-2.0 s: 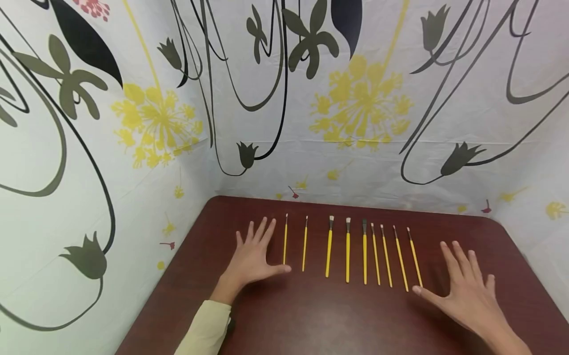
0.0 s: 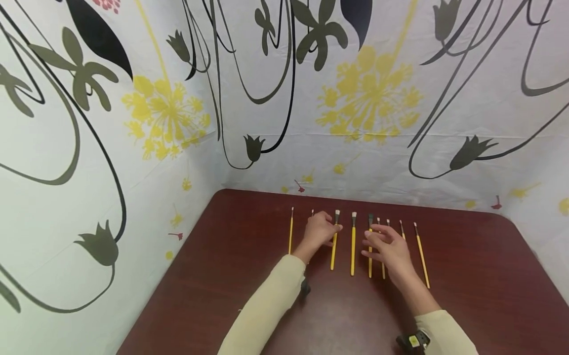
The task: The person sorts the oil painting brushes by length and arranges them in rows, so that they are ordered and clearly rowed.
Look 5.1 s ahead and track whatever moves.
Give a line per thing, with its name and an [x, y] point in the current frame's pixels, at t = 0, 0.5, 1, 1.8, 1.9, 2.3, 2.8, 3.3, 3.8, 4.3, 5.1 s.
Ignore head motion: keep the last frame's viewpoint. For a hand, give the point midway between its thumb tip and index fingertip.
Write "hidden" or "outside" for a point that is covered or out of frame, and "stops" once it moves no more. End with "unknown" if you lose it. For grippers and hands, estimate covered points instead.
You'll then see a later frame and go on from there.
wide yellow paintbrush with white bristles: [335, 240] [335, 240] [335, 239] [336, 233] [336, 233] [332, 233] [329, 234] [328, 235] [325, 233] [324, 232] [326, 220]
left hand: [342, 224] [345, 232] [342, 233] [342, 219] [342, 219] [338, 218] [336, 219] [335, 219] [331, 218] [329, 217] [333, 209]
right hand: [374, 229] [370, 226] [366, 225] [361, 226] [361, 226] [360, 228] [358, 233] [360, 233] [358, 228] stops

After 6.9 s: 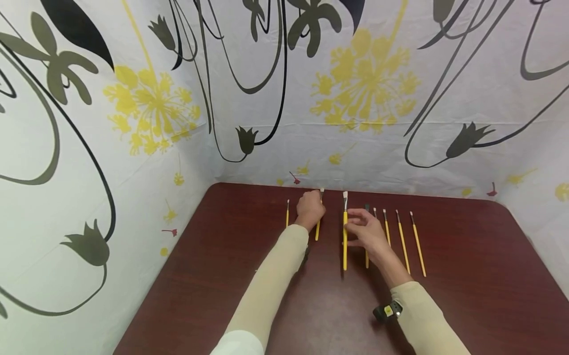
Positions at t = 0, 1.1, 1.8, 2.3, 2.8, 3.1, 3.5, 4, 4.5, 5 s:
thin yellow paintbrush: [287, 222] [287, 222] [287, 222] [287, 222] [287, 222] [287, 222] [287, 222] [287, 222] [284, 231] [277, 230]
wide yellow paintbrush with white bristles: [345, 231] [337, 213] [331, 214] stops
left hand: [326, 206] [293, 191] [293, 192] [290, 202] [289, 209] [291, 211] [300, 210] [295, 217] [294, 219] [291, 219]
right hand: [351, 217] [345, 202] [340, 206] [341, 209] [340, 205] [337, 201] [344, 202] [351, 215] [341, 219] [327, 219]

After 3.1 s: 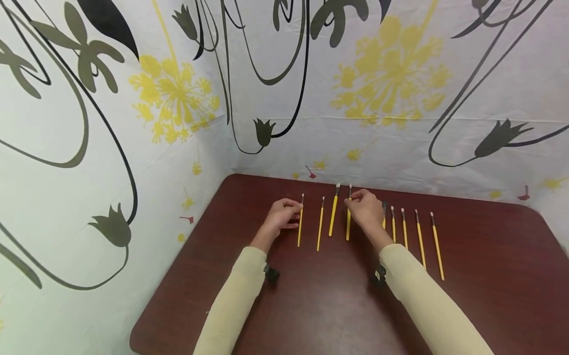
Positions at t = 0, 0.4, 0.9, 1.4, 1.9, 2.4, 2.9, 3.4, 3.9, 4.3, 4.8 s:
right hand: [354, 198] [361, 199] [368, 213] [357, 216] [343, 216] [338, 214] [339, 215] [340, 215] [326, 210] stops

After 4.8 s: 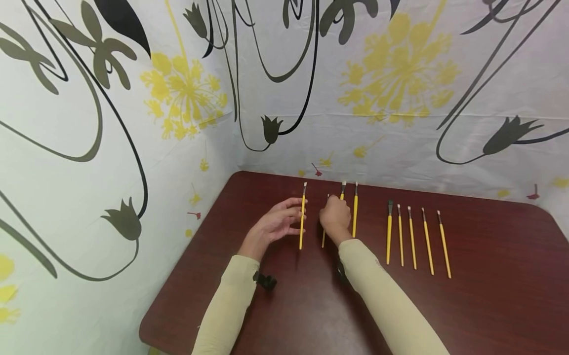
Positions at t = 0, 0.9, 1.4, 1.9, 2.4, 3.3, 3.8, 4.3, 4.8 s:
thin yellow paintbrush: [303, 215] [304, 213] [307, 215] [316, 223] [324, 235] [328, 266] stops
thin yellow paintbrush: [325, 221] [322, 216] [328, 216] [340, 223] [355, 236] [360, 265] [359, 266] [359, 270] [360, 274]
left hand: [310, 207] [310, 204] [314, 207] [322, 214] [331, 227] [336, 260] stops
right hand: [331, 209] [326, 202] [333, 201] [345, 206] [361, 220] [366, 245] [366, 248] [366, 252] [367, 256]

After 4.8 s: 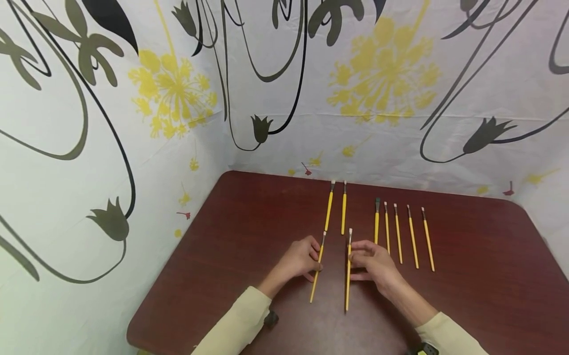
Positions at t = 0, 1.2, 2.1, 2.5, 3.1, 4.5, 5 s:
thin yellow paintbrush: [349, 269] [350, 272] [353, 275] [354, 274] [364, 286] stops
left hand: [326, 261] [319, 225] [323, 223] [323, 222] [344, 222] [397, 219] [396, 225]
right hand: [356, 252] [351, 258] [351, 258] [349, 257] [378, 237] [433, 227] [433, 225]

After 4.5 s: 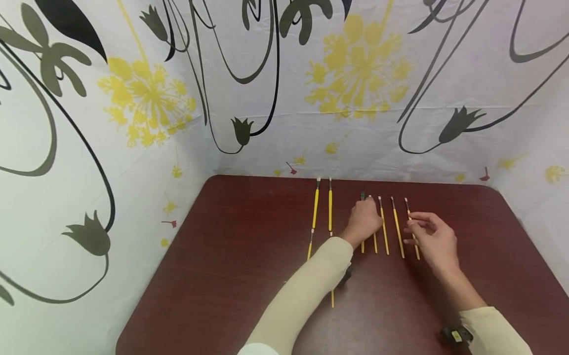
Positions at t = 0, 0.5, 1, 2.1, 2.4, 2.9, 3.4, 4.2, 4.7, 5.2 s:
slim yellow paintbrush with white tip: [374, 229] [374, 229] [374, 226] [374, 216] [370, 213] [364, 213] [359, 214] [358, 214] [357, 215] [352, 230]
left hand: [380, 212] [380, 218] [386, 216] [383, 206] [379, 204] [372, 205] [367, 205] [365, 205] [364, 205] [359, 218]
right hand: [414, 218] [413, 216] [400, 208] [391, 205] [388, 209] [384, 214] [385, 212] [389, 207] [388, 203] [390, 213]

